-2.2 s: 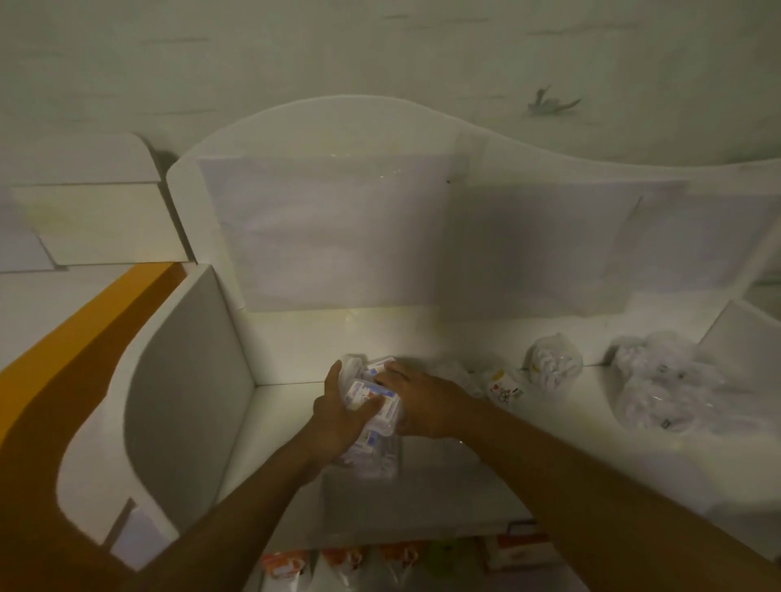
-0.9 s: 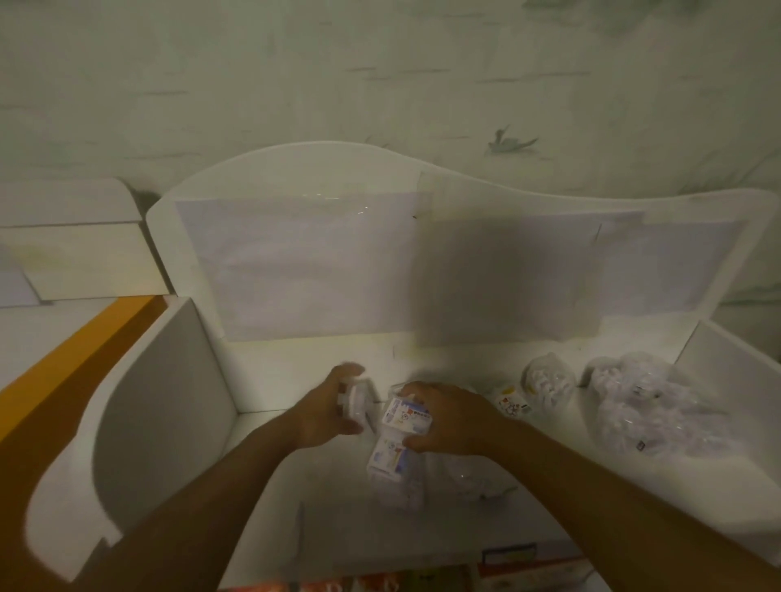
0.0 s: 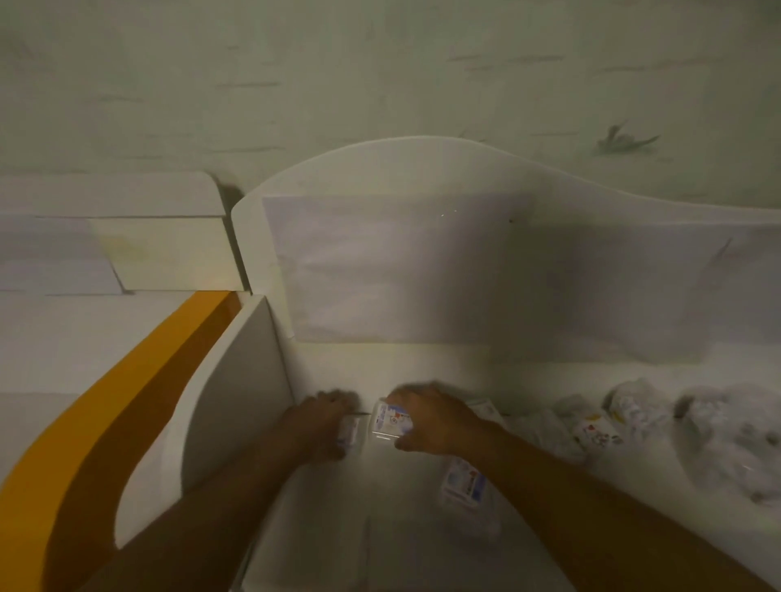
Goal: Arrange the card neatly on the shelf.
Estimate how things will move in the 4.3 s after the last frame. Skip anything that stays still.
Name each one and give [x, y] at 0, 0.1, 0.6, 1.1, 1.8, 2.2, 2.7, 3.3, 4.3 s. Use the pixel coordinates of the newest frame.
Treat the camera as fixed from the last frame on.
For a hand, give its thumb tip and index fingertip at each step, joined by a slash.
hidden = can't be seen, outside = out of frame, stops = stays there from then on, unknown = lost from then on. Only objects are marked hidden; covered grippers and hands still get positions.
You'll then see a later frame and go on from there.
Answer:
flat clear box with blue-white label: [347, 432] [346, 430] [351, 425] [352, 417] [337, 424] stops
flat clear box with blue-white label: [464, 482] [464, 482] [464, 482] [464, 482] [482, 473] [469, 473] [334, 467] [345, 470] hidden
flat clear box with blue-white label: [484, 411] [484, 411] [484, 411] [484, 414] [482, 418] [471, 419] [417, 447] [400, 475] [405, 473]
left hand: [344, 449]/[357, 397] [343, 446]/[357, 403] [347, 445]/[353, 408] [359, 436]/[362, 388] [493, 505]/[468, 434] [474, 511]/[462, 438] [320, 505]/[350, 448] [337, 495]/[358, 439] [373, 476]/[376, 421]
right hand: [396, 440]/[388, 394] [397, 441]/[389, 400] [403, 444]/[392, 401] [409, 432]/[400, 392] [472, 428]/[488, 410] [462, 443]/[476, 408] [434, 481]/[407, 423] [403, 500]/[390, 443] [462, 444]/[452, 406]

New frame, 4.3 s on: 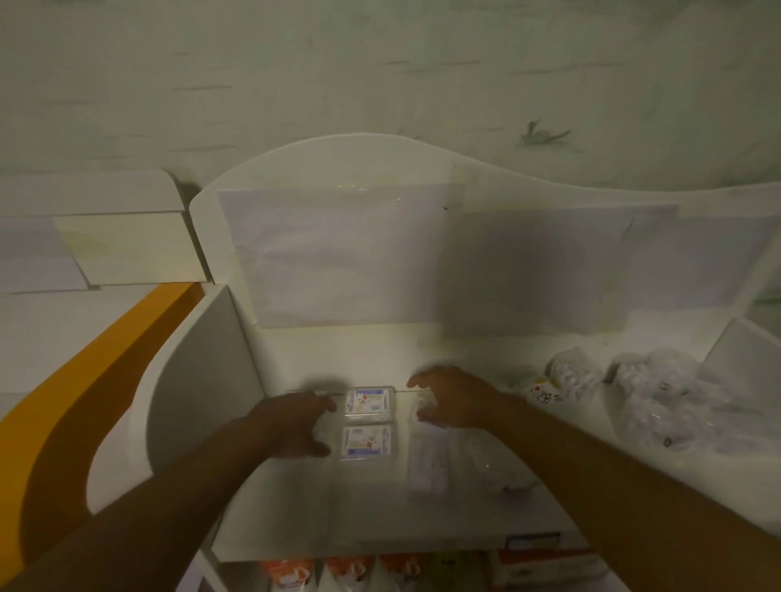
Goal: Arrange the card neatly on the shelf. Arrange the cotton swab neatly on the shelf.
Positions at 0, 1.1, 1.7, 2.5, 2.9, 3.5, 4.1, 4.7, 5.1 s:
flat clear box with blue-white label: [430, 468] [441, 459] [415, 445] [300, 497] [289, 508] [291, 499] [285, 491] stops
flat clear box with blue-white label: [426, 406] [434, 410] [433, 403] [376, 483] [352, 504] [352, 494] [360, 485] stops
egg-shaped cotton swab container: [538, 388] [538, 388] [538, 388] [538, 388] [538, 388] [538, 388] [538, 388] [538, 388] [514, 398]
egg-shaped cotton swab container: [500, 465] [500, 465] [500, 465] [500, 465] [500, 465] [500, 465] [500, 465] [500, 465] [533, 450]
left hand: [333, 445]/[338, 397] [435, 482]/[452, 419] [410, 467]/[426, 411] [279, 523]/[314, 459] [281, 533]/[306, 472] [287, 520]/[307, 464] [344, 472]/[353, 419] [555, 486]/[516, 384] [548, 490]/[507, 392]
right hand: [415, 413]/[408, 380] [439, 423]/[429, 402] [428, 424]/[421, 392] [375, 506]/[363, 451] [351, 522]/[338, 473] [361, 506]/[345, 462] [413, 475]/[411, 428] [563, 420]/[561, 378] [515, 409]/[510, 376]

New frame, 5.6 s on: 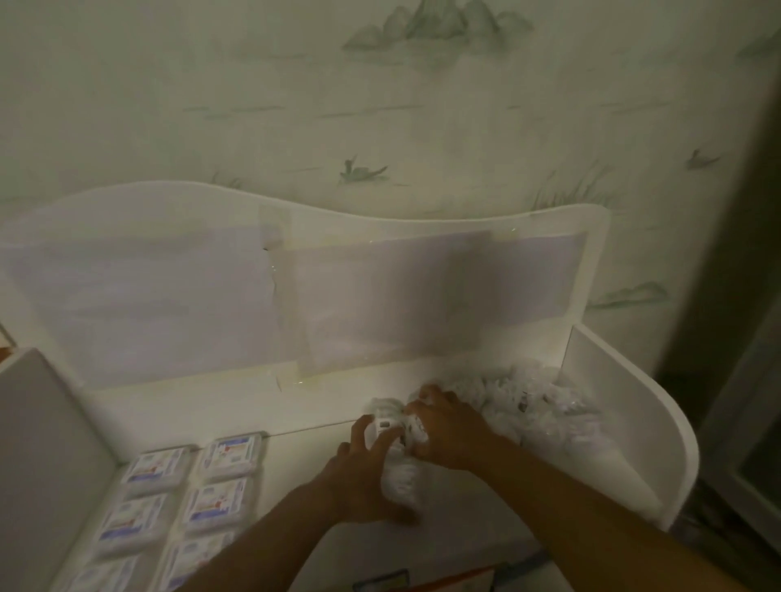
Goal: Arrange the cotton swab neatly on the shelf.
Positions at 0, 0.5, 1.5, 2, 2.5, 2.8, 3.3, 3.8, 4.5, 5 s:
egg-shaped cotton swab container: [386, 422] [383, 415] [335, 432] [338, 419] stops
egg-shaped cotton swab container: [416, 428] [408, 424] [390, 414] stops
egg-shaped cotton swab container: [402, 481] [380, 471] [380, 471] [380, 471] [380, 471] [380, 471] [395, 458] [398, 467] [335, 479] [333, 497]
egg-shaped cotton swab container: [465, 393] [465, 393] [465, 393] [465, 393] [465, 393] [465, 393] [458, 399] [456, 404] [437, 403] [408, 476]
left hand: [421, 519]/[400, 421] [405, 423]/[374, 396] [345, 459]/[337, 394] [352, 445]/[337, 382] [351, 435]/[333, 384] [342, 409]/[337, 373] [409, 476]/[403, 418] [392, 499]/[402, 425] [339, 500]/[346, 428] [341, 525]/[355, 432]
right hand: [404, 447]/[407, 407] [399, 413]/[411, 380] [379, 428]/[381, 375] [388, 423]/[381, 377] [391, 426]/[383, 380] [405, 380]/[404, 354] [446, 402]/[442, 367] [450, 413]/[446, 371] [434, 423]/[428, 374] [408, 500]/[388, 429]

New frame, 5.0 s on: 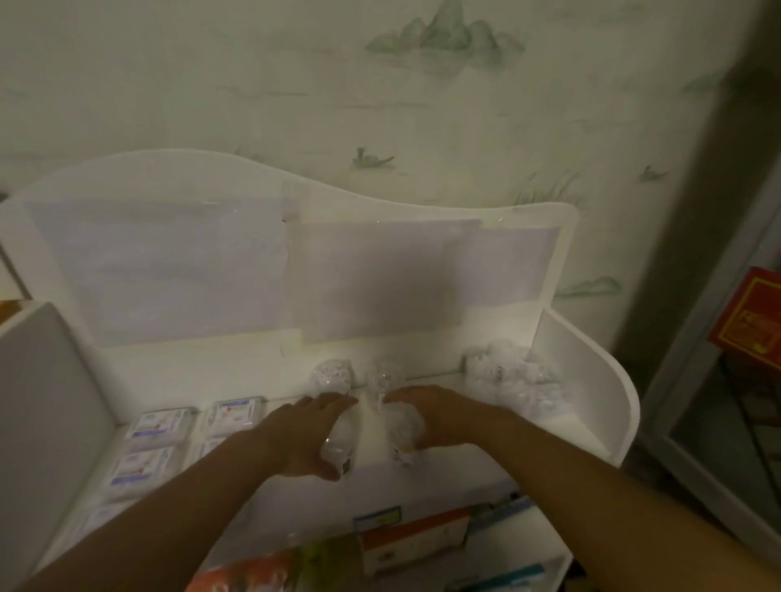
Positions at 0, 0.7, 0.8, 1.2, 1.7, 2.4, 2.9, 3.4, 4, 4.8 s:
small clear cotton swab jar: hidden hidden hidden hidden hidden [500, 356] [494, 360] [504, 373] [488, 360] [476, 356]
small clear cotton swab jar: hidden hidden hidden hidden hidden [502, 356] [506, 364] [508, 375] [503, 366] [493, 360]
left hand: [345, 468]/[356, 391] [332, 451]/[351, 397] [332, 454]/[351, 398] [338, 456]/[347, 381] [402, 375]/[411, 347] [505, 408]/[488, 335] [506, 411]/[494, 347] [510, 410]/[497, 356] [489, 371]/[480, 347] [474, 366]/[467, 340]
right hand: [403, 448]/[384, 390] [402, 446]/[380, 396] [400, 446]/[377, 397] [401, 450]/[377, 391] [462, 369]/[454, 356] [497, 360]/[501, 337] [503, 359]/[497, 346] [505, 370]/[502, 353] [498, 376]/[494, 344] [489, 367]/[489, 339]

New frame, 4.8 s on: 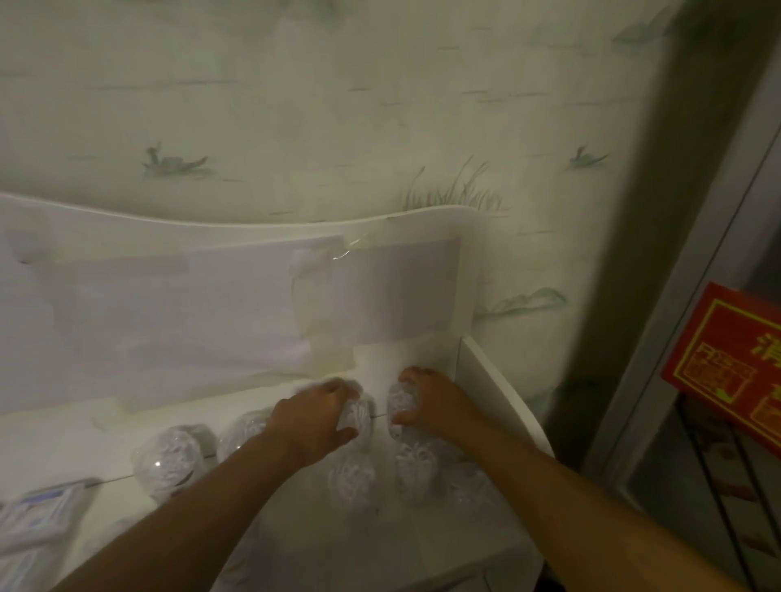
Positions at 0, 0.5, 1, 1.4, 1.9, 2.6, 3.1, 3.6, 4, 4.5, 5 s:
small clear cotton swab jar: [416, 468] [416, 468] [421, 465] [426, 454] [419, 451] stops
small clear cotton swab jar: [469, 486] [469, 486] [469, 486] [469, 486] [469, 486] [469, 486] [467, 524] [426, 526] [399, 496] [380, 520] [378, 524]
small clear cotton swab jar: hidden hidden hidden hidden hidden hidden [445, 428] [438, 424] [443, 410] [445, 409] [425, 400]
left hand: [361, 426]/[360, 388] [384, 453]/[374, 422] [364, 504]/[368, 440] [366, 494]/[365, 433] [377, 478]/[378, 413] [471, 532]/[484, 458] [461, 554]/[462, 480] [427, 565]/[435, 487] [409, 542]/[408, 456] [395, 576]/[411, 484] [377, 568]/[401, 489]
right hand: [391, 419]/[400, 378] [404, 417]/[409, 393] [415, 479]/[398, 427] [418, 471]/[410, 411] [440, 408]/[432, 384] [465, 449]/[452, 416] [453, 453]/[449, 401] [444, 467]/[439, 401] [437, 445]/[443, 380] [446, 445]/[440, 376] [421, 427]/[416, 365]

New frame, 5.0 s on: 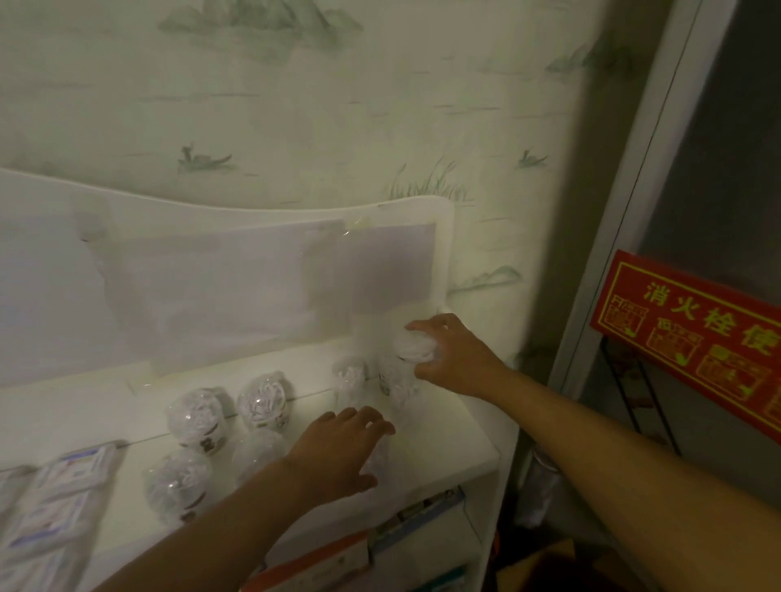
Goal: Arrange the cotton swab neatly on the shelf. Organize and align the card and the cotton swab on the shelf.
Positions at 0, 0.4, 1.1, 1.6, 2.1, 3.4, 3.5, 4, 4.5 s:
small clear cotton swab jar: [377, 458] [366, 463] [380, 449] [387, 450] [384, 449] hidden hidden [356, 460] [356, 460]
small clear cotton swab jar: [414, 347] [403, 400] [432, 430] [440, 431] [438, 431] hidden hidden [316, 477] hidden
left hand: [383, 473]/[398, 416] [373, 476]/[389, 418] [389, 467]/[386, 409] [395, 467]/[391, 407] [394, 463]/[388, 406] [105, 456]/[120, 417] [48, 477]/[71, 436] outside outside
right hand: [412, 366]/[405, 321] [402, 420]/[414, 363] [420, 444]/[409, 398] [423, 445]/[409, 398] [418, 447]/[406, 400] [246, 415]/[241, 378] [203, 422]/[199, 386] outside outside

